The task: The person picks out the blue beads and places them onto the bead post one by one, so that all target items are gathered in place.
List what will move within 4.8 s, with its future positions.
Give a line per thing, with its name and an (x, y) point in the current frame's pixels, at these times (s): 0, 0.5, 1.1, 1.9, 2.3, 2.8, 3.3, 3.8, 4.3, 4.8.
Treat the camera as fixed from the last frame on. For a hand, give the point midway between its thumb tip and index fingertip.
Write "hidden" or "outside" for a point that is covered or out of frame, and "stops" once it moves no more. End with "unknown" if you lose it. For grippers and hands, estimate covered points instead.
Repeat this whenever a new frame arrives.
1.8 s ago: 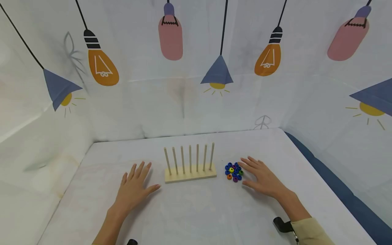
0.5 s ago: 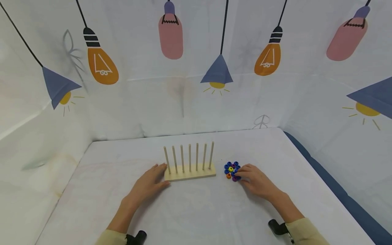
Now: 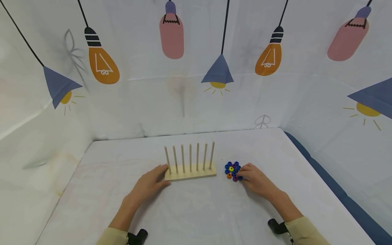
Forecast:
blue bead: (239, 178) (240, 178) (240, 177) (237, 170) (236, 164) (234, 158) (231, 152) (228, 146) (225, 144) (218, 141)
right hand: (241, 181) (241, 181) (240, 181) (237, 173) (236, 168) (235, 161) (231, 154) (228, 149) (225, 146) (219, 143)

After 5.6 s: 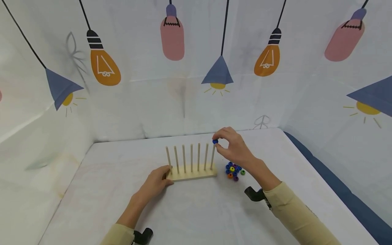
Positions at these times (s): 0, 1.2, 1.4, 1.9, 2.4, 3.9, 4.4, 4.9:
blue bead: (215, 142) (213, 146) (213, 148) (213, 152) (212, 157) (211, 167) stops
right hand: (215, 143) (214, 149) (214, 151) (213, 156) (212, 160) (211, 170) (211, 170) (214, 168)

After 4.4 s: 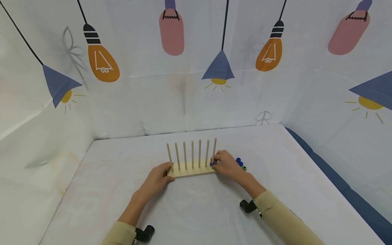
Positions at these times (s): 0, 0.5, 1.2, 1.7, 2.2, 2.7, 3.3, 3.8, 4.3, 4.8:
right hand: (212, 167) (216, 165) (226, 162) (233, 160) (238, 158) (238, 159) (239, 158) (239, 159) (238, 158) (236, 155)

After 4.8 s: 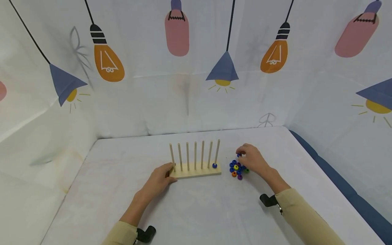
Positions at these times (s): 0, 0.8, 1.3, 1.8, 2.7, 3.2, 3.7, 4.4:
blue bead: (239, 154) (237, 152) (234, 153) (230, 151) (226, 148) (225, 143) (223, 140) (220, 138)
right hand: (239, 157) (237, 155) (234, 157) (229, 154) (226, 151) (225, 146) (222, 142) (219, 140)

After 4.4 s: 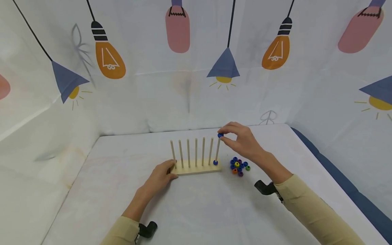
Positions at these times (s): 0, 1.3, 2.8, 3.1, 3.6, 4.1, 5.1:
blue bead: (220, 135) (218, 144) (215, 158) stops
right hand: (220, 137) (219, 147) (216, 161) (215, 162) (216, 162) (223, 159) (234, 166)

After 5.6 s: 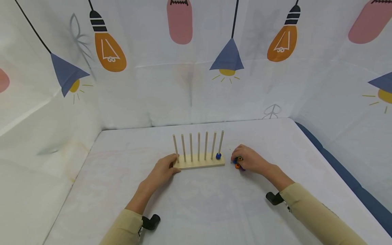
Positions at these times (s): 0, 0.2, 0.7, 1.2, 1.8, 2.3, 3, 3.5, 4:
blue bead: (235, 161) (235, 161) (234, 160) (233, 156) (229, 152) (229, 148) (228, 141) (227, 135) (227, 129)
right hand: (236, 163) (236, 164) (234, 164) (233, 160) (229, 154) (229, 151) (227, 144) (228, 137) (227, 132)

